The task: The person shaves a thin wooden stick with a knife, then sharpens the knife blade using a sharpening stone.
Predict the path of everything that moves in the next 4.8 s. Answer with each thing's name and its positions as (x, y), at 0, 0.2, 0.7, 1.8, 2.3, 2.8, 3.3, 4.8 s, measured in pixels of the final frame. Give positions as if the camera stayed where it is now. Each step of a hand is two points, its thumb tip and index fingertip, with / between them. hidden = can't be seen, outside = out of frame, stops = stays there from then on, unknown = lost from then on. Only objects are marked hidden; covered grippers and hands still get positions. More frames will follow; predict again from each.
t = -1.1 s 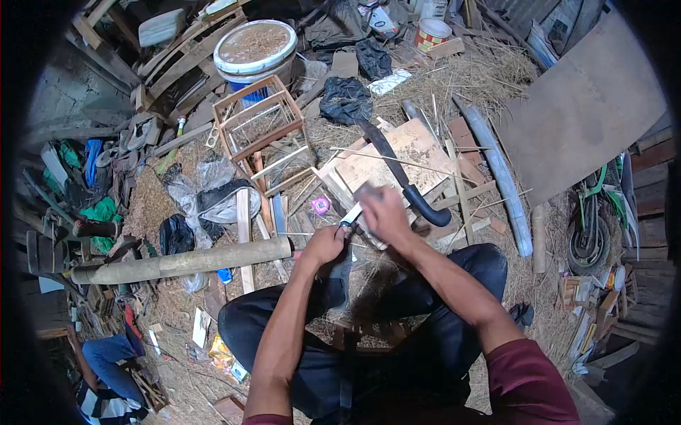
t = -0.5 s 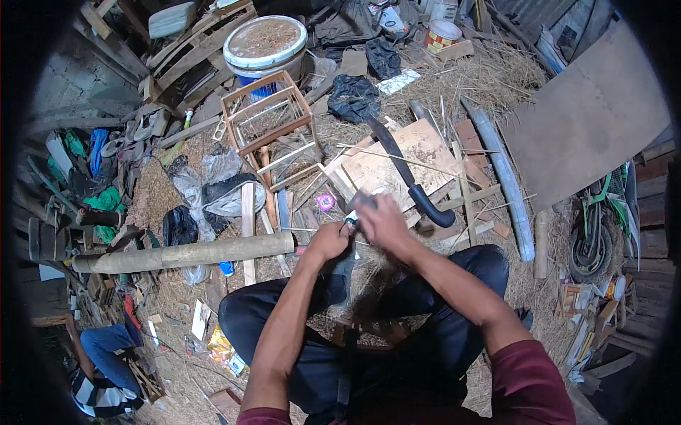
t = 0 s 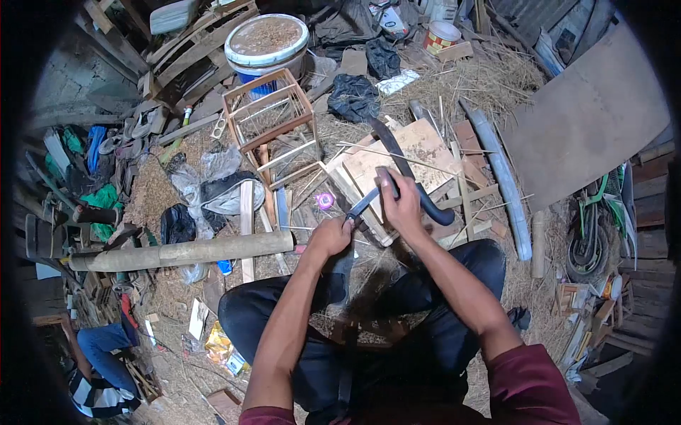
gray sharpening stone: (388, 183) (371, 199) (368, 206) (388, 181) (399, 119) (435, 168) (373, 212) (368, 197)
right hand: (383, 186)/(388, 171) (368, 214)/(364, 194) (368, 217)/(361, 198) (383, 190)/(386, 173) (402, 124)/(408, 110) (447, 163)/(433, 168) (371, 227)/(371, 208) (368, 209)/(365, 194)

